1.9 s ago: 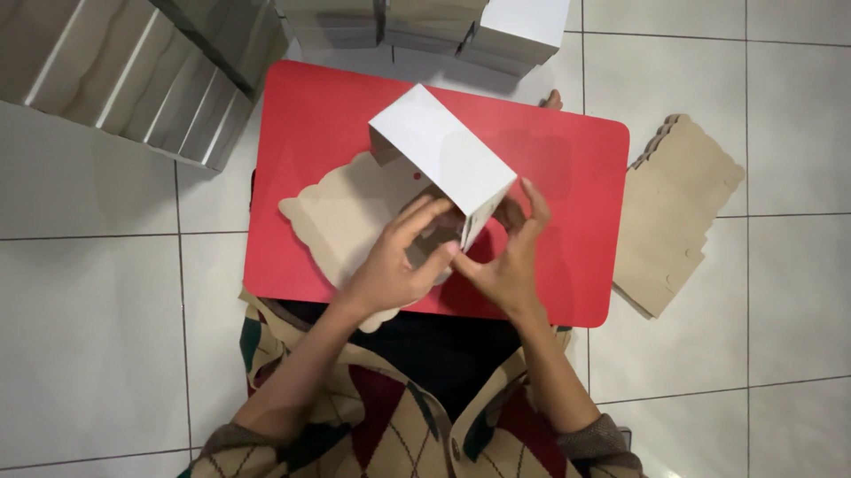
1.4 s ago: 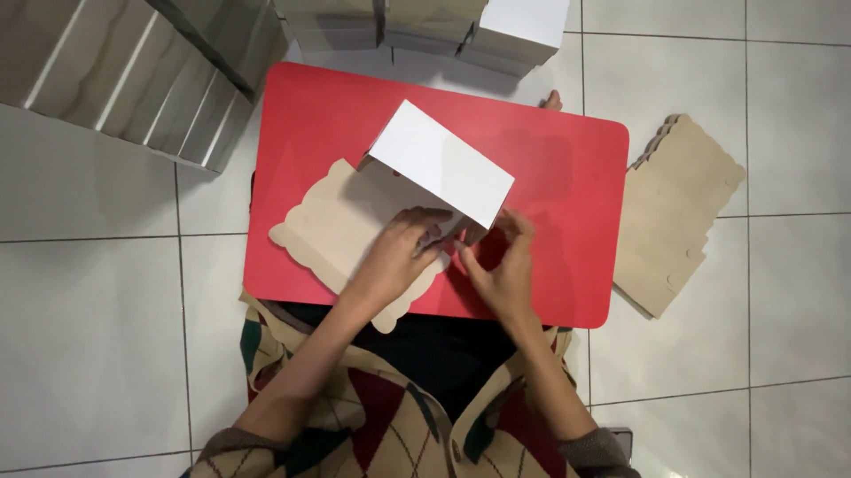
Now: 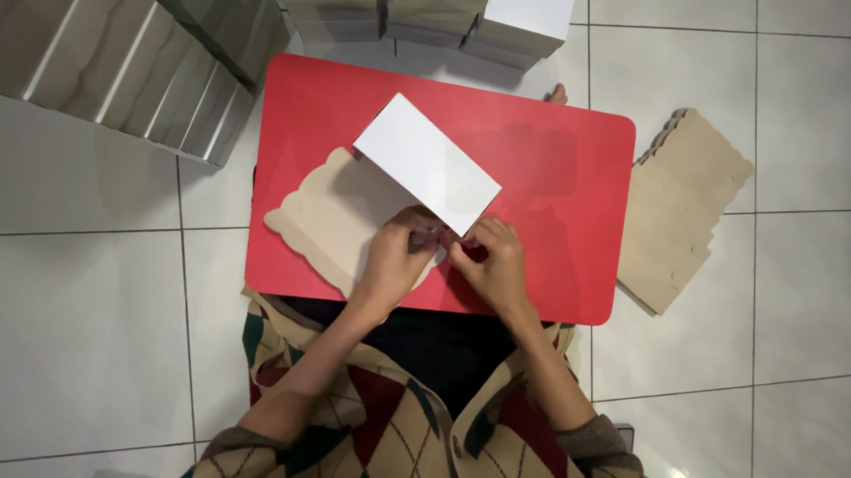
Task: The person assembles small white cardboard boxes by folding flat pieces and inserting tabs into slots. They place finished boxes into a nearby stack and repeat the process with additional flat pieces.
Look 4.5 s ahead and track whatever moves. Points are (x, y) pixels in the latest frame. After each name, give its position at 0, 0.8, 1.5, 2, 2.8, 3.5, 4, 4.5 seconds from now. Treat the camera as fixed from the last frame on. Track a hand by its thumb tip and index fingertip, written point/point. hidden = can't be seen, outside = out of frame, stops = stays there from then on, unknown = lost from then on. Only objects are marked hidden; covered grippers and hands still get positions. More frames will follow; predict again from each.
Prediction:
white cardboard box with scalloped lid: (406, 193) (415, 165) (449, 197) (431, 168) (423, 160) (422, 155) (416, 162) (475, 206)
left hand: (444, 235)/(441, 228) (430, 236)/(432, 236) (388, 226)/(397, 221) (506, 235)/(493, 219) (480, 210)/(483, 202) (470, 213)/(479, 204) (464, 227)/(468, 222) (382, 302)/(395, 289)
right hand: (452, 242)/(464, 247) (454, 234)/(465, 230) (546, 156)/(543, 153) (520, 198)/(508, 186) (493, 216)/(502, 218) (483, 215)/(489, 214) (506, 214)/(516, 199) (577, 206)/(585, 200)

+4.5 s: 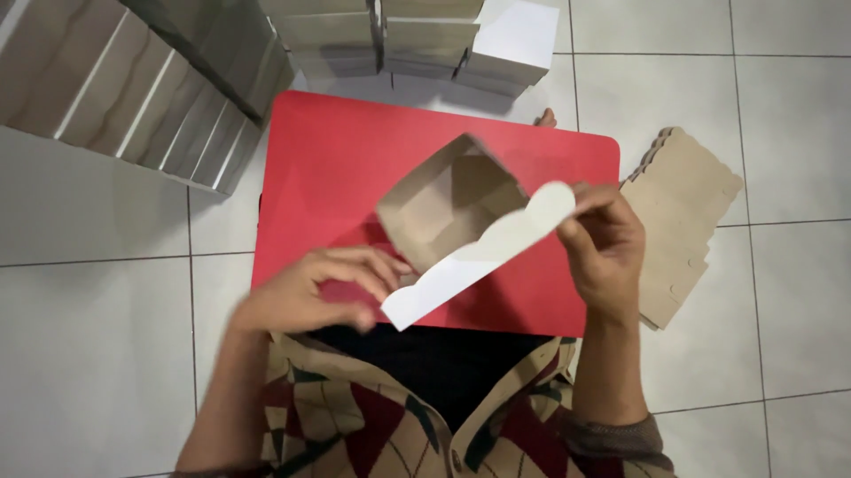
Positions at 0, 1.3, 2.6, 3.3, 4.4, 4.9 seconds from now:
white cardboard box with scalloped lid: (463, 223) (454, 250) (453, 242) (466, 241) (467, 237) (468, 265)
left hand: (378, 313)/(391, 302) (442, 281)/(476, 253) (466, 293)/(488, 241) (459, 275)/(482, 251) (458, 278)/(476, 252) (458, 244)/(477, 206)
right hand: (558, 220)/(566, 214) (492, 270)/(486, 278) (488, 254)/(498, 261) (489, 252)/(499, 265) (484, 265)/(493, 240) (516, 232)/(533, 234)

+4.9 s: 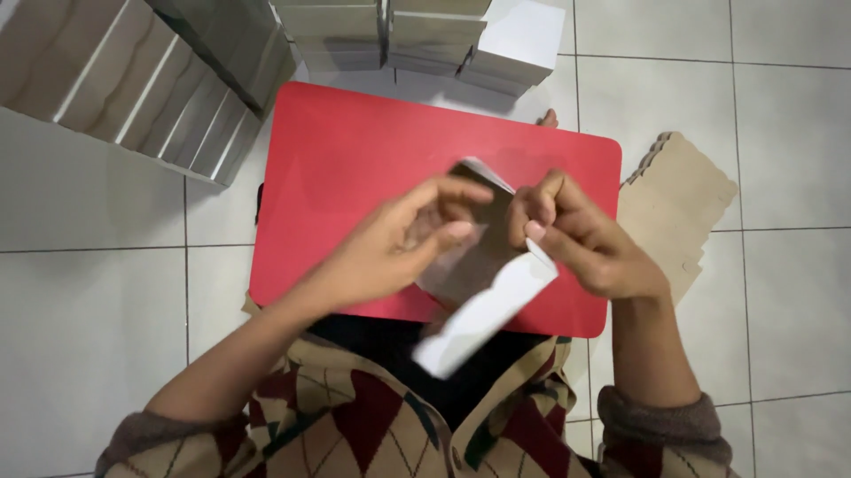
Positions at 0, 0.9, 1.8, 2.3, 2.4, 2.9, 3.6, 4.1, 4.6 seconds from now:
white cardboard box with scalloped lid: (481, 259) (480, 187) (475, 214) (479, 213) (479, 214) (476, 215) (482, 216) (485, 205) (484, 202)
left hand: (471, 238)/(490, 200) (439, 136)/(443, 115) (422, 275)/(434, 208) (430, 274)/(436, 203) (428, 275)/(438, 203) (437, 280)/(482, 209) (481, 274)/(500, 196) (511, 261)/(522, 184) (510, 262)/(519, 190)
right hand: (531, 227)/(547, 230) (542, 220)/(560, 189) (494, 267)/(539, 225) (497, 256)/(539, 219) (497, 256)/(540, 218) (507, 275)/(550, 209) (551, 248)/(543, 210) (518, 258)/(520, 243) (516, 260)/(519, 248)

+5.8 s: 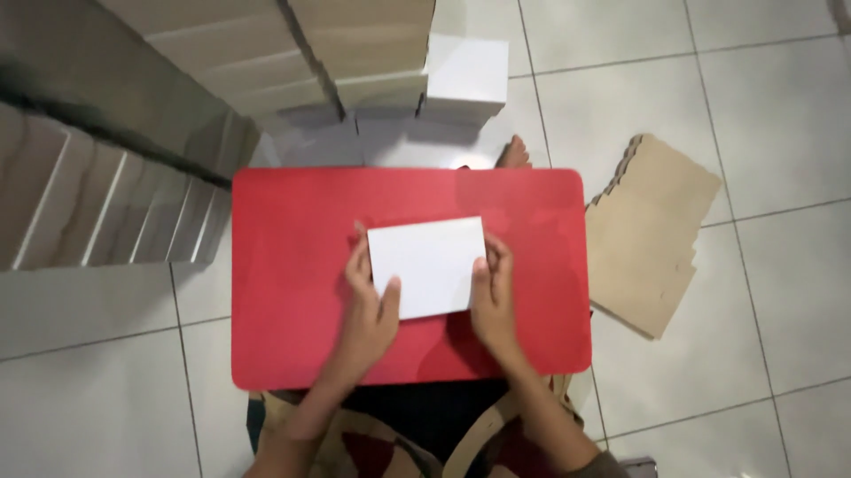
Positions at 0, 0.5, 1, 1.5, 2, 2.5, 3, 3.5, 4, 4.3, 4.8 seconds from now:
white cardboard box with scalloped lid: (427, 267) (510, 101) (496, 40) (477, 41) (500, 59) stops
brown and white cardboard box blank: (646, 235) (646, 235) (646, 235) (646, 235) (646, 235) (646, 235) (646, 235) (472, 182) (490, 197) (499, 177) (448, 232)
left hand: (398, 284)/(359, 240) (482, 152)/(450, 90) (487, 93)/(462, 28) (472, 107)/(461, 41) (468, 128)/(452, 61) (466, 220)/(467, 170) (480, 256)/(485, 232) (470, 270)/(475, 249) (510, 195)/(517, 175) (493, 269)/(525, 229) (412, 364)/(424, 356)
right hand: (483, 262)/(487, 236) (560, 103)/(566, 87) (541, 41)/(548, 32) (517, 28)/(525, 34) (526, 39)/(521, 55) (502, 230)/(512, 196) (513, 290)/(498, 254) (513, 279)/(503, 264) (583, 231)/(558, 203) (640, 290)/(594, 249) (512, 370)/(500, 351)

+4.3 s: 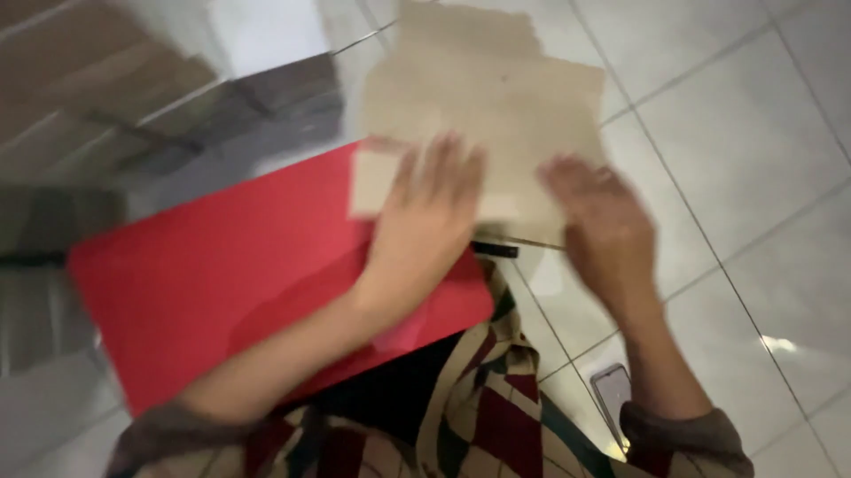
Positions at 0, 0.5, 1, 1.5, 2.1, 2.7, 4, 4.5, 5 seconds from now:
brown and white cardboard box blank: (479, 133) (429, 190) (426, 181) (423, 188) (439, 200) (433, 204) stops
left hand: (449, 195)/(478, 151) (379, 302)/(393, 296) (401, 278)/(384, 226) (355, 309)/(331, 288) (341, 253)/(308, 225) (430, 236)/(425, 189) (430, 192)/(422, 148) (453, 194)/(440, 148) (408, 182)/(413, 149)
right hand: (594, 218)/(546, 172) (477, 308)/(466, 291) (442, 261)/(457, 235) (476, 304)/(495, 274) (510, 232)/(520, 227) (432, 210)/(435, 175) (448, 194)/(450, 155) (478, 185)/(507, 150) (486, 188)/(493, 160)

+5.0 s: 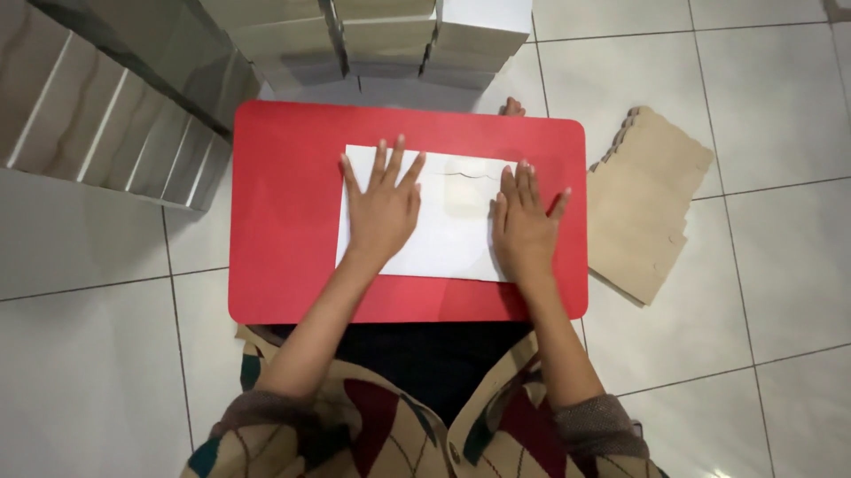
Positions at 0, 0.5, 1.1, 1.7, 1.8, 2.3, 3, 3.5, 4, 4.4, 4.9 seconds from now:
brown and white cardboard box blank: (432, 214) (432, 220) (426, 207) (428, 238) (432, 245) (394, 267) (402, 244) (399, 244) (401, 243) (407, 256) (405, 237)
left hand: (420, 189)/(426, 157) (436, 260)/(428, 229) (494, 250)/(450, 141) (361, 250)/(318, 239) (368, 258)/(335, 251) (360, 301)/(377, 256) (413, 254)/(424, 182) (413, 229)/(424, 215) (404, 240)/(431, 223) (423, 275)/(443, 240) (460, 354)/(430, 273)
right hand: (497, 197)/(504, 170) (504, 230)/(550, 198) (511, 250)/(513, 232) (530, 265)/(515, 265) (532, 256)/(506, 252) (452, 232)/(431, 242) (460, 184)/(447, 142) (491, 246)/(470, 278) (492, 178)/(489, 226) (475, 271)/(517, 210) (483, 268)/(495, 217)

